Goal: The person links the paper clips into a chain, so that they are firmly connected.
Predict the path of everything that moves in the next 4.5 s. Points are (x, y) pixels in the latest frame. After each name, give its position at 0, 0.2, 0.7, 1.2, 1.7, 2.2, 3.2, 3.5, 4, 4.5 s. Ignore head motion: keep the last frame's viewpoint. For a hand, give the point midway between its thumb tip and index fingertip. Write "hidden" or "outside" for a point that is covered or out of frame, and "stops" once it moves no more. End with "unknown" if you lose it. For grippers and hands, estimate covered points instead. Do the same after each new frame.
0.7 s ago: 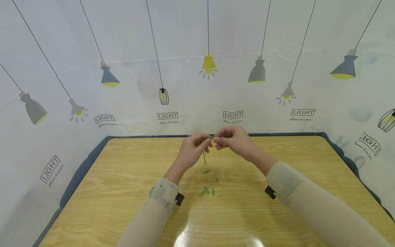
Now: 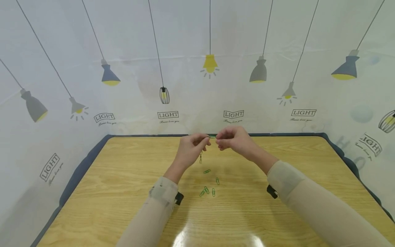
green paper clip chain: (201, 154) (202, 154) (202, 156) (202, 158) (203, 158) (199, 162) (197, 165) stops
green paper clip: (217, 181) (217, 181) (217, 181) (217, 181) (218, 182) (218, 179) (208, 147) (207, 149) stops
left hand: (210, 138) (210, 138) (209, 139) (210, 141) (211, 142) (207, 145) (205, 149) stops
right hand: (217, 140) (217, 144) (216, 168) (217, 176) (219, 178) (218, 175) (209, 145) (208, 146) stops

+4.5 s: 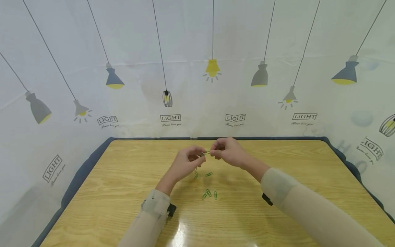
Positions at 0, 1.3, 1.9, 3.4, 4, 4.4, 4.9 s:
green paper clip: (215, 195) (215, 195) (215, 195) (217, 196) (217, 188) (215, 164) (210, 147)
right hand: (211, 152) (213, 170) (215, 186) (218, 192) (217, 183) (216, 162) (210, 146)

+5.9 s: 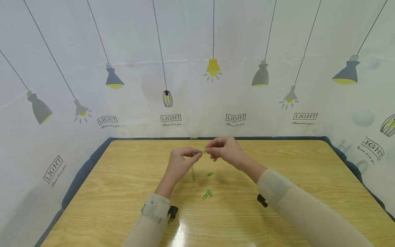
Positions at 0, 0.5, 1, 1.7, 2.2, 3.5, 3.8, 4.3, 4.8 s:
right hand: (206, 148) (210, 149) (209, 150) (208, 153) (208, 153) (211, 162) (212, 169) stops

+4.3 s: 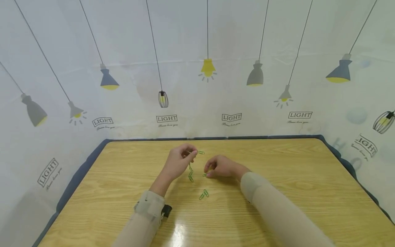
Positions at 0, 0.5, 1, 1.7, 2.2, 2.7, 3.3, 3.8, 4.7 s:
green paper clip: (206, 175) (206, 175) (208, 172) (207, 145) (204, 141) (199, 145) (201, 147) (205, 146) (205, 148)
right hand: (206, 172) (208, 172) (210, 170) (207, 143) (204, 138) (201, 141) (205, 143) (208, 144) (208, 147)

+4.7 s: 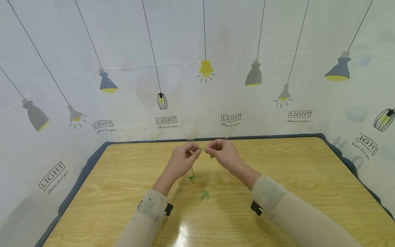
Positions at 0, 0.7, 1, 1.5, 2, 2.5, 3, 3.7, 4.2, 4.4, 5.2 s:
green paper clip: (206, 194) (206, 194) (206, 194) (206, 194) (206, 194) (207, 193) (208, 194) (210, 163) (208, 145) (205, 148) (207, 150)
right hand: (207, 148) (207, 149) (206, 156) (204, 172) (205, 187) (207, 191) (208, 191) (211, 160) (210, 143) (207, 145) (209, 147)

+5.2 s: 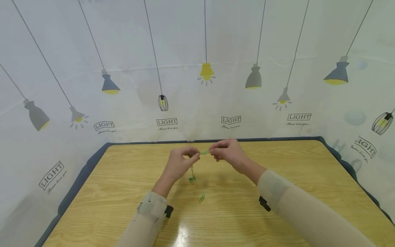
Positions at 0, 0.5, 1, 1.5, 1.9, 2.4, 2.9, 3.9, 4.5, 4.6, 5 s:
green paper clip: (202, 198) (202, 198) (202, 198) (202, 198) (202, 198) (202, 198) (202, 198) (202, 198) (202, 199) (203, 199) (209, 179)
right hand: (209, 149) (210, 149) (207, 151) (207, 152) (207, 156) (206, 170) (202, 192) (203, 194) (205, 194) (205, 193) (209, 174)

